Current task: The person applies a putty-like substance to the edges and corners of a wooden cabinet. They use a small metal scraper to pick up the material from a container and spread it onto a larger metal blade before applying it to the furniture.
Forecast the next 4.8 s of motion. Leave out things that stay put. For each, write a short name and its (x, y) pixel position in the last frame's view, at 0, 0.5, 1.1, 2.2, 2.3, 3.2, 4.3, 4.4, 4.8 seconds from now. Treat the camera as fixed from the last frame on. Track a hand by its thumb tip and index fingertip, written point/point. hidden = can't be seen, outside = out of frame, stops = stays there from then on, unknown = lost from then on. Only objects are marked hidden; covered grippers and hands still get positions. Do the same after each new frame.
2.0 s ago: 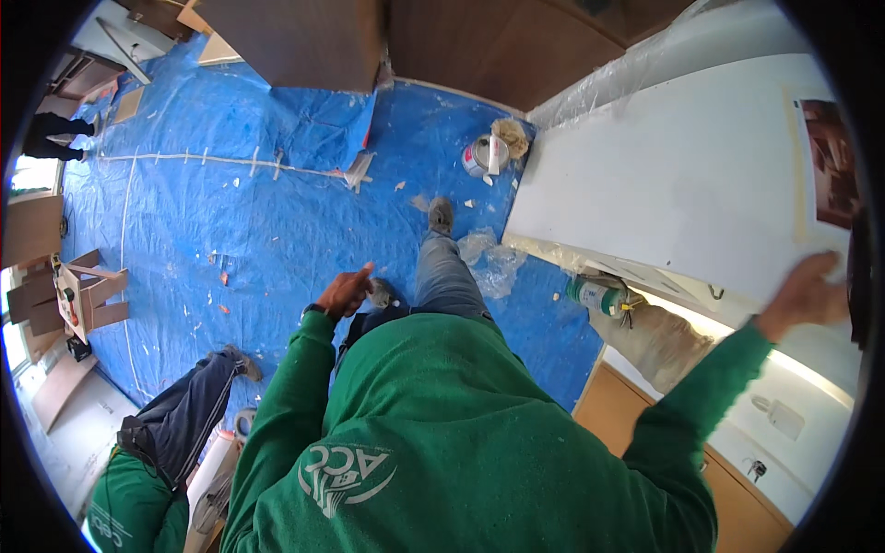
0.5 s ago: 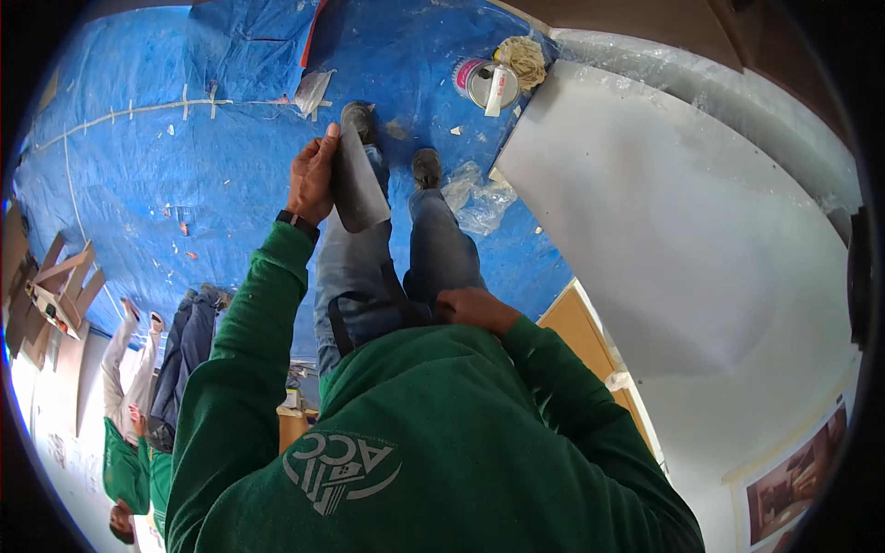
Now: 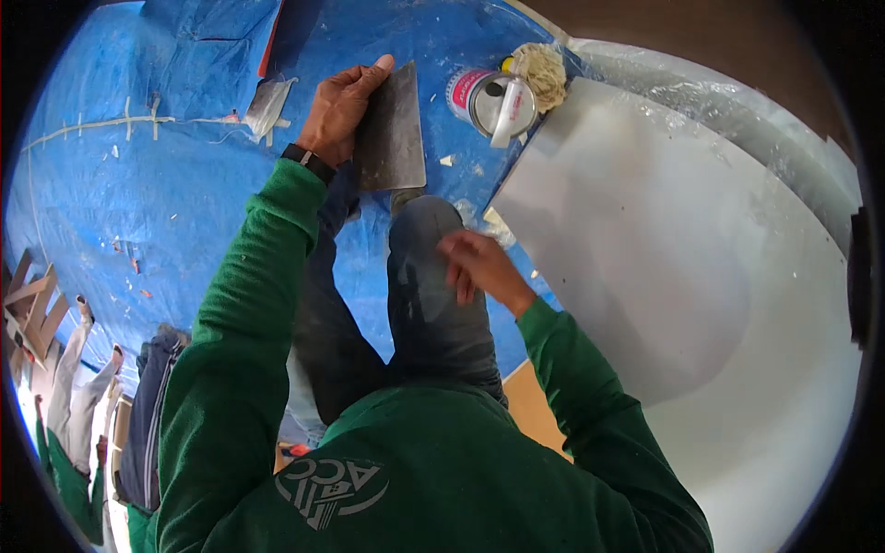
large dark metal blade: (391, 129) (327, 25) (363, 79) (320, 16) (307, 15) (271, 33) stops
small metal scraper: hidden hidden (409, 59) (535, 129) (541, 137) (514, 145) (488, 117) (486, 114) (486, 189)
white hardener tube with red label: (507, 113) (507, 113) (507, 113) (507, 113) (507, 113) (534, 117) (483, 164) stops
small dark round piece: (494, 90) (494, 90) (494, 90) (494, 90) (494, 90) (494, 90) (495, 87) (494, 88) (497, 163)
left hand: (386, 63)/(386, 85) outside (343, 39)/(345, 26) outside outside outside outside outside outside
right hand: (450, 248)/(442, 251) (449, 47)/(440, 46) (444, 67)/(385, 63) (544, 124)/(531, 104) (554, 126)/(543, 111) (515, 123)/(529, 127) (490, 90)/(506, 82) (487, 85)/(504, 77) (491, 162)/(500, 160)

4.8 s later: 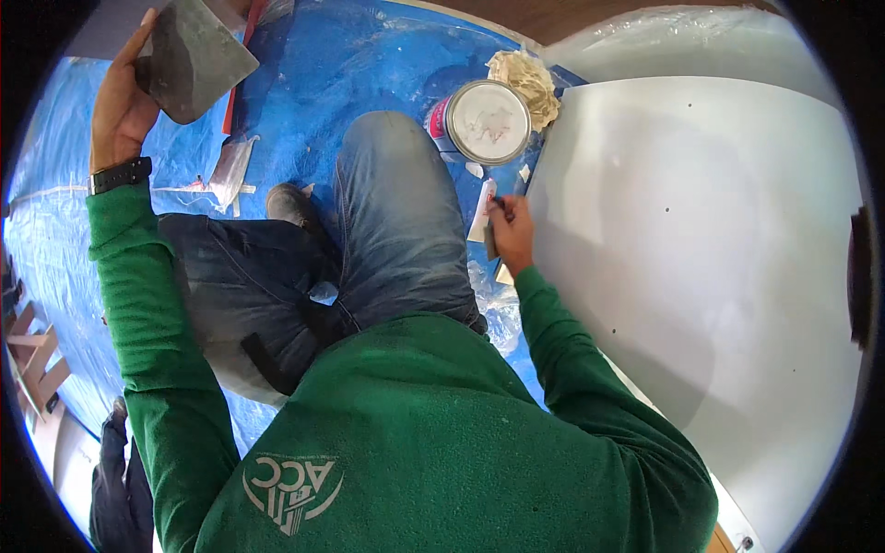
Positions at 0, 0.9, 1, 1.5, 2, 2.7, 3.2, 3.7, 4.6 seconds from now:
large dark metal blade: (196, 59) (212, 53) (206, 55) (203, 56) (197, 52) (192, 58) (189, 59) (203, 49) (318, 70)
small metal scraper: (491, 239) (518, 143) (524, 140) (521, 129) (527, 123) (553, 115) (468, 77) (516, 86) (497, 133)
round metal can lid: (489, 122) (489, 122) (489, 122) (489, 122) (484, 120) (480, 118) (394, 66) (404, 80) (404, 80)
left hand: (146, 24)/(168, 15) (157, 22)/(176, 12) (145, 32)/(163, 21) (143, 33)/(161, 22) (146, 29)/(163, 21) (142, 32)/(159, 24) (142, 36)/(153, 23) (146, 44)/(165, 34) (278, 34)/(300, 25)
right hand: (490, 203)/(501, 200) (524, 115)/(532, 113) (525, 113)/(532, 113) (518, 99)/(523, 100) (514, 99)/(524, 95) (525, 92)/(533, 93) (452, 39)/(463, 42) (520, 80)/(516, 70) (496, 114)/(500, 107)

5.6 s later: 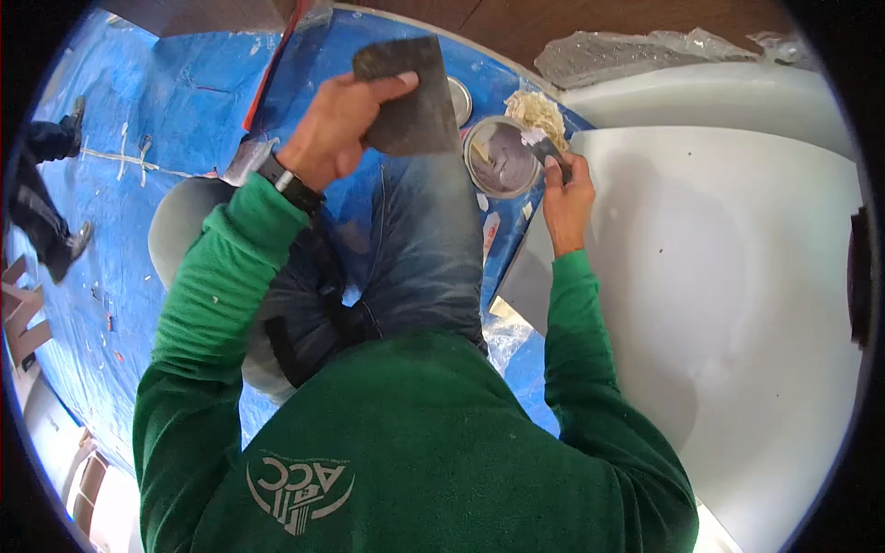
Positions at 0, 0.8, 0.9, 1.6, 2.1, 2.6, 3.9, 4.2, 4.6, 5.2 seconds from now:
large dark metal blade: (407, 97) (397, 76) (397, 76) (387, 60) (383, 48) (375, 47) (246, 54) (224, 86) (178, 152) (197, 113)
small metal scraper: (549, 155) (463, 85) (462, 85) (476, 103) (485, 98) (534, 96) hidden hidden (419, 137) (413, 122)
round metal can lid: (458, 102) (458, 102) (458, 102) (458, 102) (458, 102) (458, 102) (458, 102) (458, 102) (458, 102) (419, 40)
left hand: (410, 78)/(418, 77) (391, 53)/(399, 47) (389, 53)/(396, 48) (377, 28)/(390, 25) (367, 26)/(379, 17) (358, 14)/(374, 15) (201, 37)/(216, 30) (192, 80)/(194, 62) (136, 149)/(159, 129) (154, 109)/(179, 91)
right hand: (551, 162)/(556, 157) (481, 128)/(473, 87) (480, 127)/(472, 86) (509, 125)/(498, 92) (483, 119)/(483, 77) (552, 106)/(549, 73) (461, 239)/(459, 246) (410, 177)/(408, 179) (415, 132)/(416, 137) (420, 93)/(417, 100)

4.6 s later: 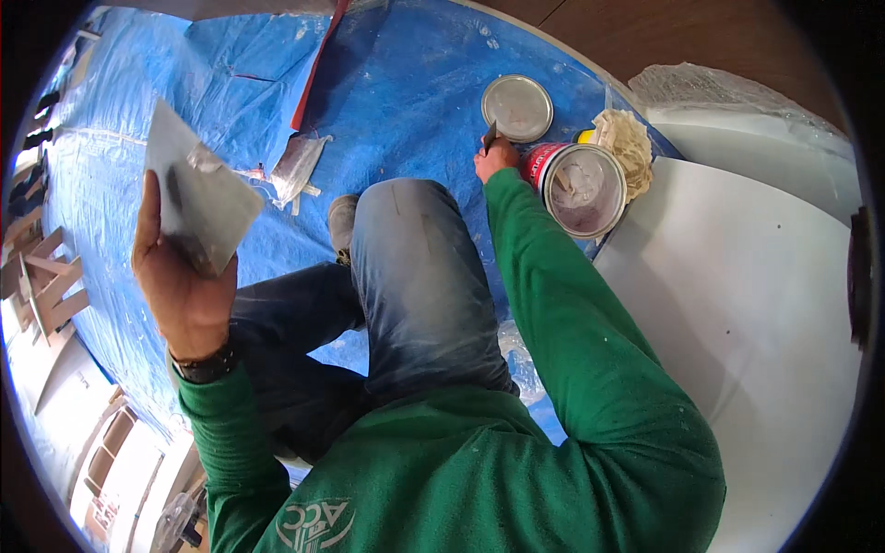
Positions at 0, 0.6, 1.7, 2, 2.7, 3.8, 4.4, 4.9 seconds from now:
large dark metal blade: (199, 191) (212, 149) (276, 63) (300, 72) (413, 93) (573, 304) (581, 301) (575, 313)
small metal scraper: (489, 137) (488, 134) (567, 271) (534, 270) (600, 316) (669, 230) (729, 283) (768, 372)
white hardener tube with red label: (557, 262) (557, 262) (557, 262) (549, 252) (616, 284) (628, 316) (597, 333) (588, 376)
round metal can lid: (517, 108) (493, 48) (604, 230) stops
left hand: (146, 195)/(171, 165) (155, 153)/(184, 125) (225, 53)/(241, 40) (255, 51)/(267, 39) (353, 31)/(409, 33) (553, 314)/(585, 277) (556, 323)/(581, 278) (559, 334)/(580, 277)
right hand: (485, 131)/(486, 135) (498, 101)/(493, 109) (573, 242)/(567, 253) (537, 250)/(557, 250) (619, 266)/(624, 258) (705, 174)/(670, 195) (727, 300)/(763, 257) (744, 376)/(791, 340)

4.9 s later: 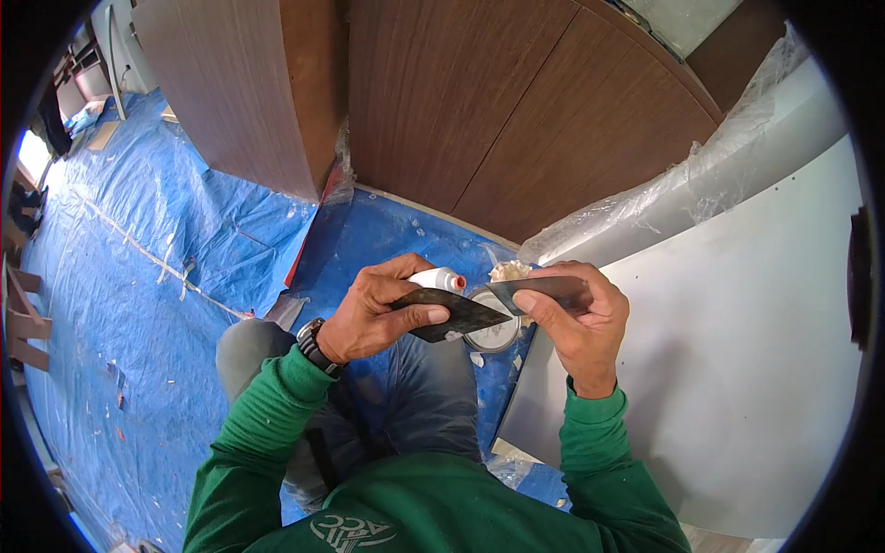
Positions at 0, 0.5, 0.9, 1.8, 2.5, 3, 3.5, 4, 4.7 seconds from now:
large dark metal blade: (451, 314) (452, 313) (453, 314) (449, 312) (452, 307) (448, 304) (436, 293) (434, 299) (451, 317)
small metal scraper: (536, 293) (528, 285) (520, 279) (519, 272) (517, 268) (513, 264) (536, 256) (549, 290) (531, 282)
white hardener tube with red label: (433, 281) (436, 283) (438, 286) (438, 284) (439, 279) (436, 277) (431, 247) (435, 247) (438, 289)
left hand: (445, 319)/(450, 303) (449, 319)/(452, 305) (448, 321)/(452, 305) (443, 320)/(445, 306) (446, 314)/(448, 297) (443, 312)/(443, 298) (437, 279)/(442, 268) (434, 279)/(441, 264) (448, 328)/(451, 313)
right hand: (522, 298)/(538, 276) (514, 287)/(525, 274) (505, 282)/(516, 265) (503, 272)/(515, 260) (501, 271)/(511, 256) (497, 266)/(507, 251) (534, 244)/(537, 227) (548, 278)/(554, 262) (518, 279)/(529, 266)

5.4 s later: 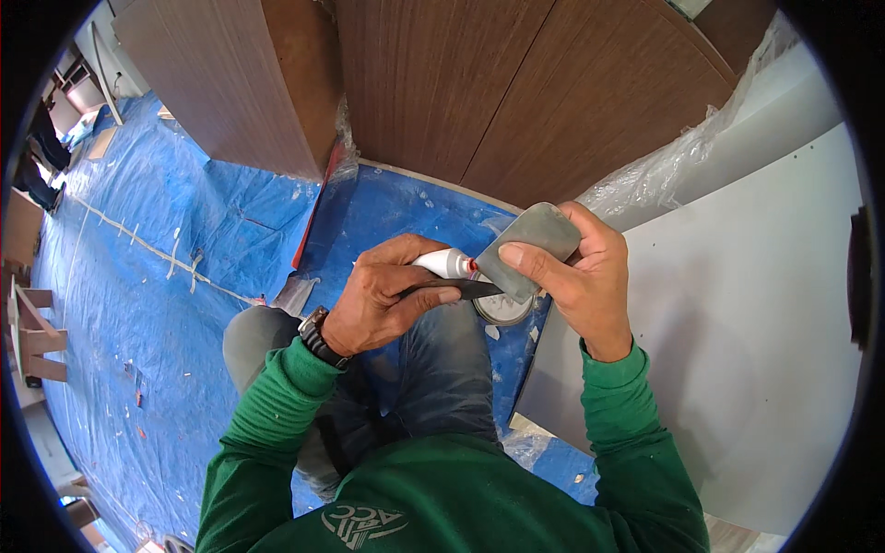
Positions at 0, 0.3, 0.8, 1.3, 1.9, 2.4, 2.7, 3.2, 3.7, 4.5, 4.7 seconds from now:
large dark metal blade: (452, 289) (452, 287) (452, 287) (454, 285) (451, 281) (450, 278) (450, 278) (452, 279) (452, 281) (441, 264) (430, 259)
small metal scraper: (527, 250) (527, 248) (525, 246) (525, 242) (522, 237) (518, 234) (517, 231) (518, 232) (516, 234) (550, 227) (565, 251)
white hardener tube with red label: (440, 264) (440, 262) (440, 262) (442, 262) (440, 258) (439, 256) (439, 256) (439, 256) (440, 259) (426, 221) (395, 318)
left hand: (452, 301)/(454, 284) (452, 298)/(454, 282) (451, 299)/(453, 282) (452, 298)/(452, 283) (450, 290)/(449, 278) (449, 290)/(449, 274) (449, 288)/(448, 272) (450, 289)/(450, 273) (450, 294)/(447, 279) (437, 252)/(441, 245) (420, 227)/(433, 232)
right hand: (511, 248)/(521, 235) (510, 246)/(520, 233) (507, 245)/(519, 233) (508, 241)/(520, 231) (505, 236)/(517, 226) (499, 232)/(513, 223) (497, 232)/(512, 221) (500, 230)/(514, 223) (498, 232)/(510, 224) (541, 217)/(546, 203) (562, 238)/(564, 224)

